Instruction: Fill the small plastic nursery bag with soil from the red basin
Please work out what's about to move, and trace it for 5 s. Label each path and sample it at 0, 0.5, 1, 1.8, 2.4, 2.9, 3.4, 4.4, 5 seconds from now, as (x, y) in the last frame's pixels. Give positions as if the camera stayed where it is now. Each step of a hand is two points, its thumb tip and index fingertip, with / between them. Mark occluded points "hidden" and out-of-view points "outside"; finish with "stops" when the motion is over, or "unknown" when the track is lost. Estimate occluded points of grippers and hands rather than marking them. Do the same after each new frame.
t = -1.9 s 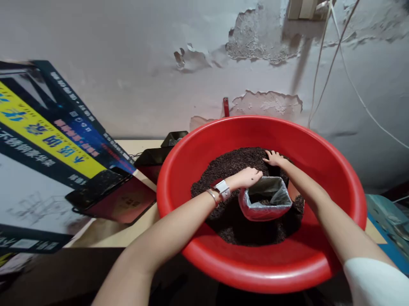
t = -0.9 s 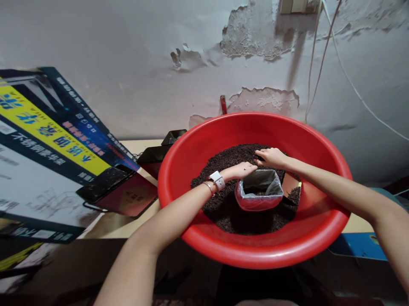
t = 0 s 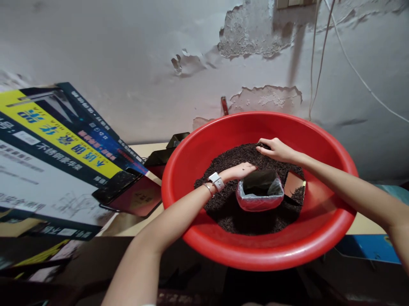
left hand: (256, 168)/(252, 176) (253, 173)/(257, 173) (252, 173)/(257, 172) (251, 175)/(256, 176) (257, 168)/(251, 175) stops
right hand: (257, 149)/(259, 151) (250, 177)/(247, 175) (249, 176)/(248, 176) (250, 179)/(247, 176) (260, 149)/(261, 151) (266, 181)/(267, 170) (263, 172)/(262, 164) (256, 167)/(251, 162) (256, 166)/(252, 162)

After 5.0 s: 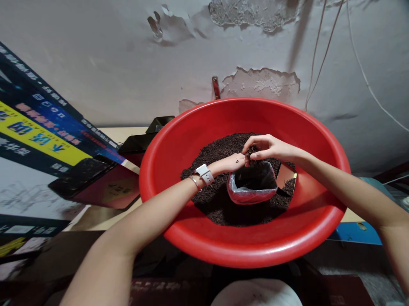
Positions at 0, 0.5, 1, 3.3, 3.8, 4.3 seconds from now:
left hand: (249, 160)/(247, 167) (236, 162)/(235, 153) (235, 166)/(235, 163) (235, 141)/(236, 142) (232, 177)/(229, 160) (234, 179)/(232, 169)
right hand: (251, 159)/(246, 154) (252, 144)/(260, 152) (254, 149)/(263, 154) (258, 141)/(263, 140) (254, 146)/(255, 163) (262, 154)/(269, 158)

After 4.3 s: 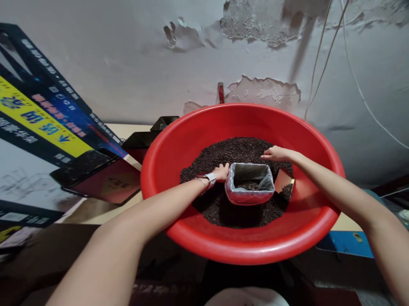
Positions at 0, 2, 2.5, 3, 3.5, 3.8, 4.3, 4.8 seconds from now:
gold rectangular metal scoop: (284, 185) (284, 185) (284, 185) (284, 185) (285, 184) (284, 167) (279, 155) hidden
left hand: (232, 181)/(231, 171) (231, 150)/(234, 151) (230, 152)/(231, 154) (232, 155)/(233, 158) (233, 157)/(235, 159) (235, 157)/(236, 160) (235, 157)/(237, 160) (235, 161)/(237, 164)
right hand: (261, 158)/(268, 163) (258, 173)/(260, 170) (255, 142)/(259, 147) (256, 140)/(258, 160) (267, 165)/(272, 164) (282, 163)/(279, 160) (280, 157)/(279, 151) unknown

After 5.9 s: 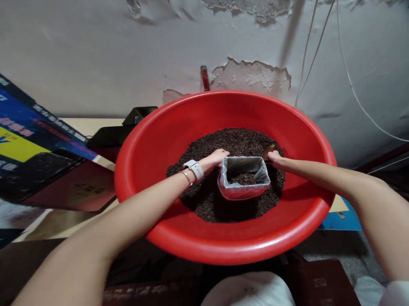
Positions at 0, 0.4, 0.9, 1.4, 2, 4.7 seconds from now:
gold rectangular metal scoop: (269, 150) (266, 149) (240, 135) (231, 135) (251, 134) (227, 138)
left hand: (230, 158)/(228, 160) (228, 148)/(230, 152) (219, 137)/(225, 147) (223, 140)/(233, 142) (255, 154)/(256, 156) unknown
right hand: (261, 154)/(263, 153) (260, 153)/(260, 151) (244, 139)/(243, 132) (241, 142)/(237, 138) (260, 138)/(256, 135) (232, 149)/(227, 145)

